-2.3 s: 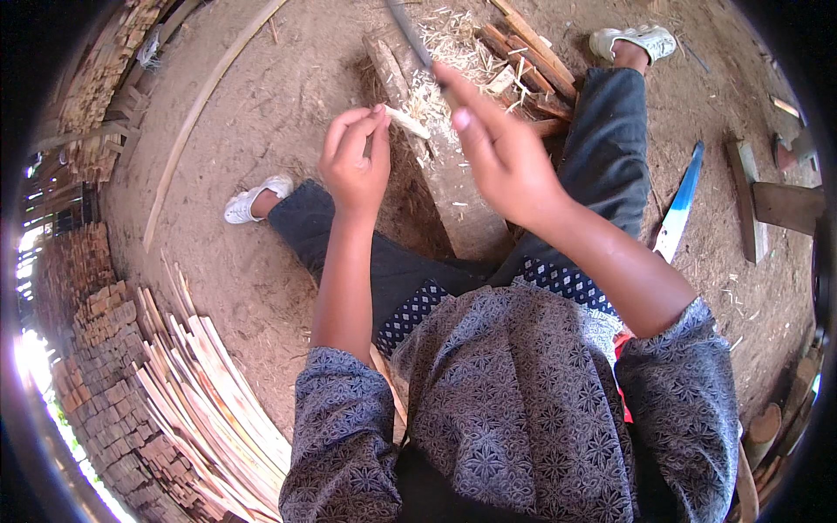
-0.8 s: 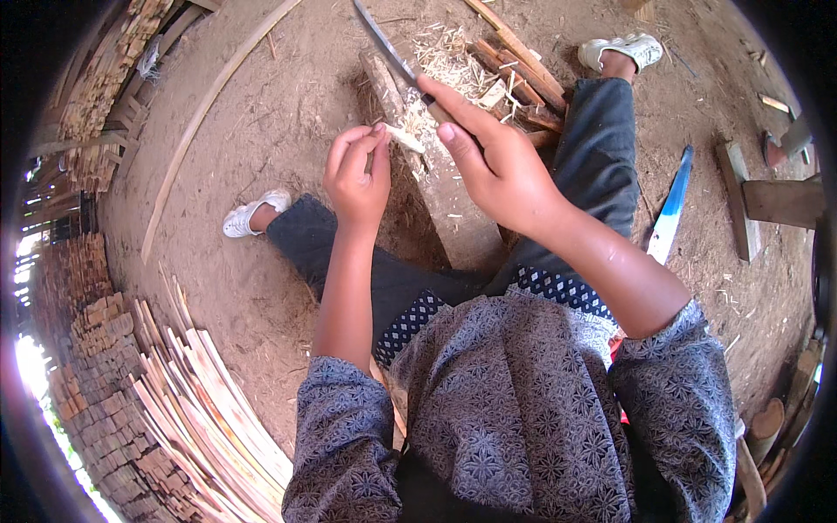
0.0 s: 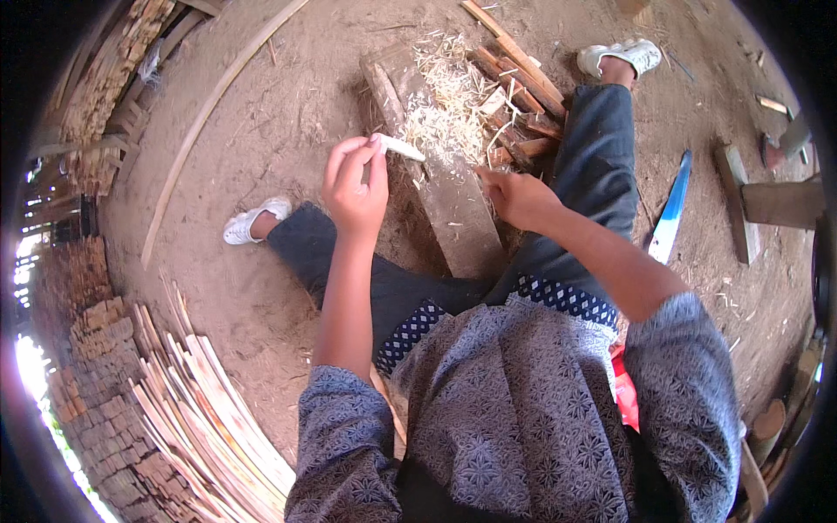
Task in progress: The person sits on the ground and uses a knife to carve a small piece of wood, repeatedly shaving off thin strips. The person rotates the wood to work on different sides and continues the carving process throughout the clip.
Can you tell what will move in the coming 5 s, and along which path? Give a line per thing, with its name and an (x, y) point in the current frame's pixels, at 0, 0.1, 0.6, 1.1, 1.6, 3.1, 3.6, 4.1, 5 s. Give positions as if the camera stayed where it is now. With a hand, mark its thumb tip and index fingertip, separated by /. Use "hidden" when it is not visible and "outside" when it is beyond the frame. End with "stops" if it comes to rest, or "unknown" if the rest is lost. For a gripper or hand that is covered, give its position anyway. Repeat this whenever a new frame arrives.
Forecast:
wooden-handled carving knife: (460, 162) (435, 125) (415, 133) (403, 87) (449, 156) (395, 88) (452, 151) (403, 99) (454, 171)
right hand: (484, 185)/(468, 163) (465, 166)/(451, 136) (438, 171)/(427, 140) (438, 146)/(418, 114) (470, 175)/(457, 155) (430, 153)/(415, 108) (471, 175)/(456, 149) (430, 166)/(413, 129) (479, 197)/(467, 179)

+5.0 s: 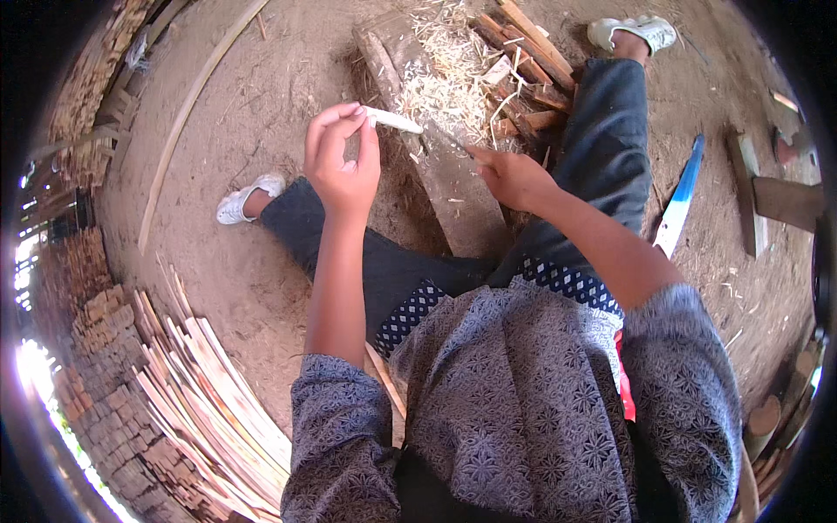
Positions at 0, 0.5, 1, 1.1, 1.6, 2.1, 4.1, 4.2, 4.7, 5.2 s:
wooden-handled carving knife: (455, 141) (405, 120) (390, 58) (411, 117) (402, 49) (433, 130) (409, 127) (383, 81) (397, 60) (397, 83)
left hand: (364, 117)/(358, 109) (351, 124)/(346, 116) (371, 126)/(366, 124) (374, 124)/(369, 121) (359, 128)/(356, 119) (369, 124)/(363, 119) (364, 125)/(357, 125) (363, 124)/(355, 124) (351, 127)/(345, 122) (363, 130)/(355, 130)
right hand: (481, 169)/(468, 150) (440, 144)/(424, 121) (426, 135)/(405, 97) (449, 148)/(427, 120) (434, 112)/(415, 65) (462, 156)/(446, 130) (442, 158)/(426, 131) (426, 138)/(406, 104) (424, 101)/(409, 50) (439, 136)/(421, 102)

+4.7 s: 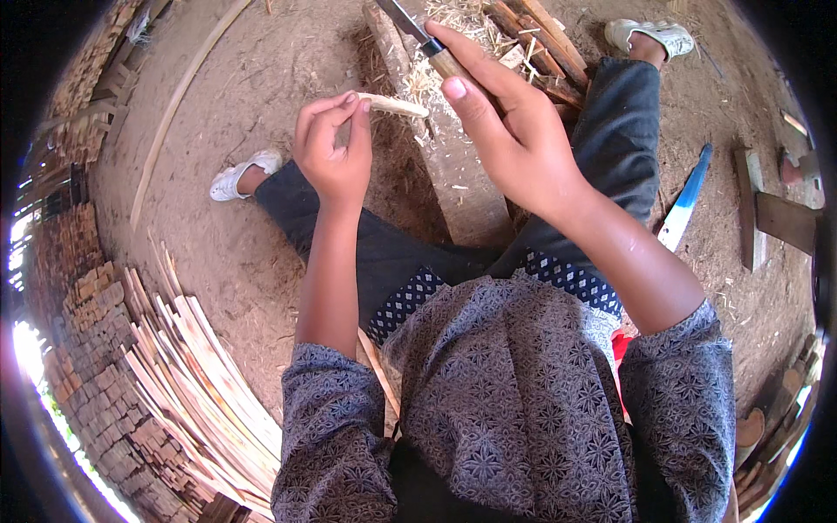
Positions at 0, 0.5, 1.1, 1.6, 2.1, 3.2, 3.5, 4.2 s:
wooden-handled carving knife: (421, 37) (413, 63) (425, 94) (441, 106) (444, 91) (423, 104) (438, 114) (445, 65)
left hand: (360, 106)/(354, 99) (373, 109)/(364, 109) (367, 118)/(361, 117) (358, 121)/(351, 120) (357, 127)/(350, 129) (390, 107)/(388, 104) (394, 106)/(393, 102) (361, 131)/(355, 129)
right hand: (446, 83)/(434, 29) (454, 121)/(437, 85) (461, 121)/(450, 91) (469, 140)/(464, 109) (465, 121)/(463, 108) (456, 131)/(449, 107) (461, 129)/(458, 109) (474, 104)/(470, 76)

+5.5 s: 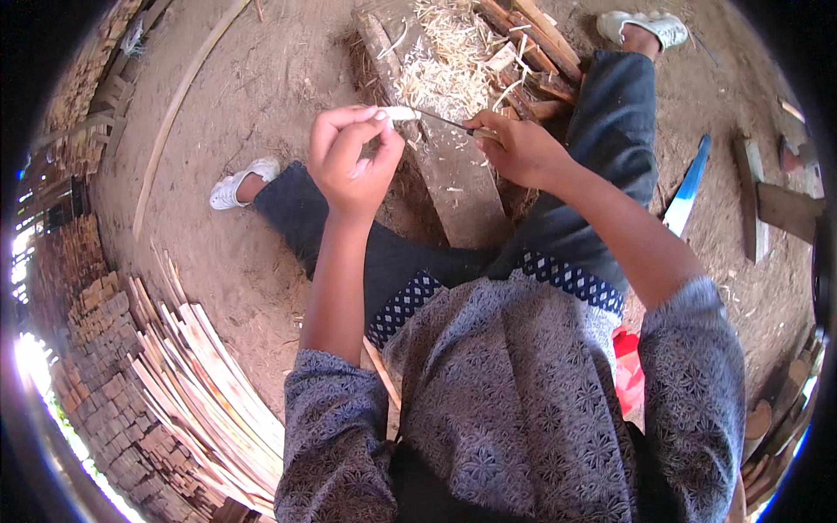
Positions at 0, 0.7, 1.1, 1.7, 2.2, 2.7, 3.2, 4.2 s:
small pale wood stick: (398, 114) (384, 123) (389, 118) (408, 119) (403, 122) (407, 126) (406, 129) (402, 124)
wooden-handled carving knife: (452, 123) (412, 81) (398, 81) (433, 121) (398, 82) (448, 105) (431, 76) (396, 89)
left hand: (383, 119)/(383, 118) (349, 143)/(345, 142) (365, 134)/(360, 135) (399, 134)/(395, 136) (393, 135)/(389, 140) (395, 152)/(392, 154) (401, 157)/(393, 163) (397, 135)/(386, 147)
right hand: (478, 136)/(468, 117) (446, 116)/(434, 88) (430, 136)/(420, 106) (454, 146)/(447, 124) (434, 134)/(428, 102) (457, 133)/(451, 102) (461, 141)/(441, 106) (444, 123)/(423, 94)

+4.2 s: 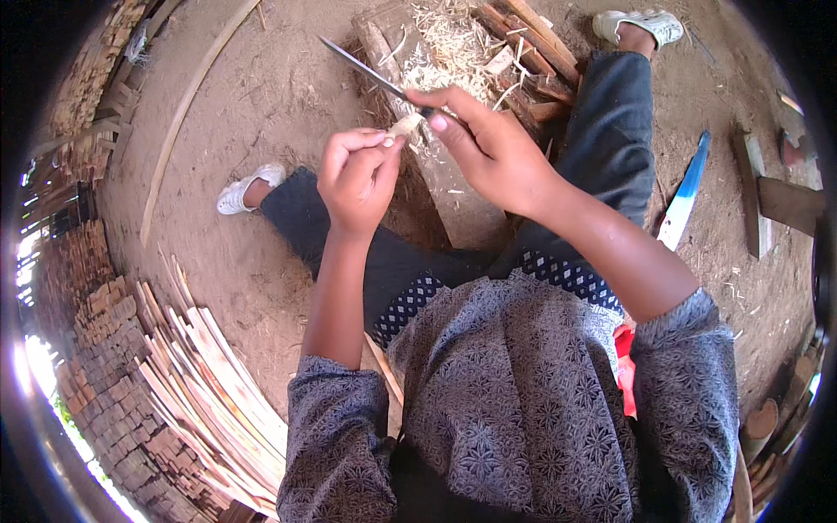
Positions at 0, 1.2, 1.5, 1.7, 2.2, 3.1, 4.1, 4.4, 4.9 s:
small pale wood stick: (404, 126) (394, 117) (392, 122) (390, 117) (387, 111) stops
wooden-handled carving knife: (398, 92) (432, 95) (412, 118) (396, 77) (403, 109) (423, 57) (441, 113) (413, 63) (391, 90)
left hand: (400, 137)/(389, 148) (377, 122)/(365, 126) (379, 125)/(368, 129) (368, 123)/(362, 122) (372, 120)/(368, 121) (352, 113)/(344, 113) (362, 123)/(351, 121) (352, 113)/(345, 110) (364, 115)/(359, 114)
right hand: (444, 124)/(424, 96) (455, 124)/(443, 105) (447, 131)/(433, 113) (430, 111)/(412, 84) (426, 126)/(415, 102) (438, 97)/(429, 75) (461, 135)/(456, 120) (422, 109)/(419, 90) (424, 116)/(414, 93)

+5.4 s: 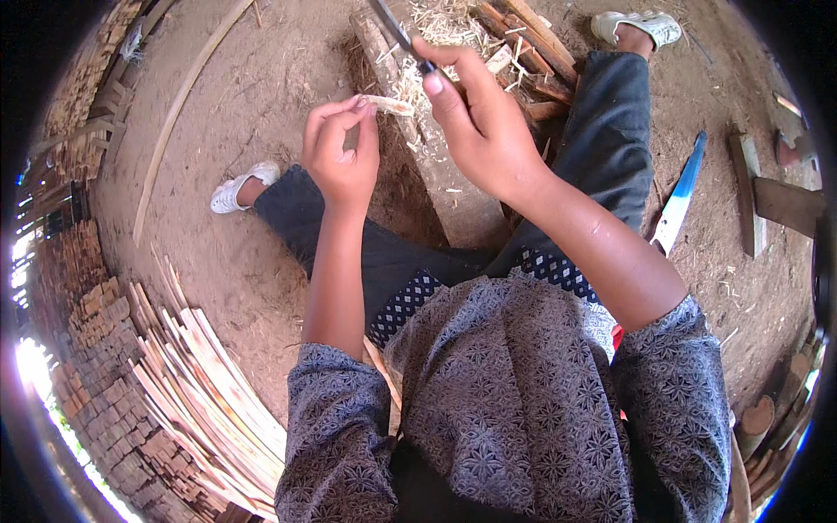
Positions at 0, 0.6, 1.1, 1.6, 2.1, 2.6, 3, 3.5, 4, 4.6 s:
wooden-handled carving knife: (412, 50) (425, 111) (399, 68) (411, 93) (414, 101) (390, 53) (380, 57) (411, 61) (450, 112) (417, 50)
left hand: (371, 109)/(365, 107) (382, 109)/(378, 108) (375, 115)/(371, 113) (363, 110)/(357, 108) (368, 116)/(362, 114) (375, 115)/(370, 114) (377, 106)/(371, 106) (370, 109)/(366, 106) (355, 105)/(347, 104) (367, 112)/(360, 111)
right hand: (429, 105)/(420, 79) (444, 130)/(435, 109) (424, 115)/(417, 86) (439, 123)/(429, 100) (446, 122)/(429, 102) (420, 107)/(405, 73) (412, 109)/(401, 77) (428, 116)/(419, 86) (469, 135)/(458, 112) (448, 115)/(440, 91)

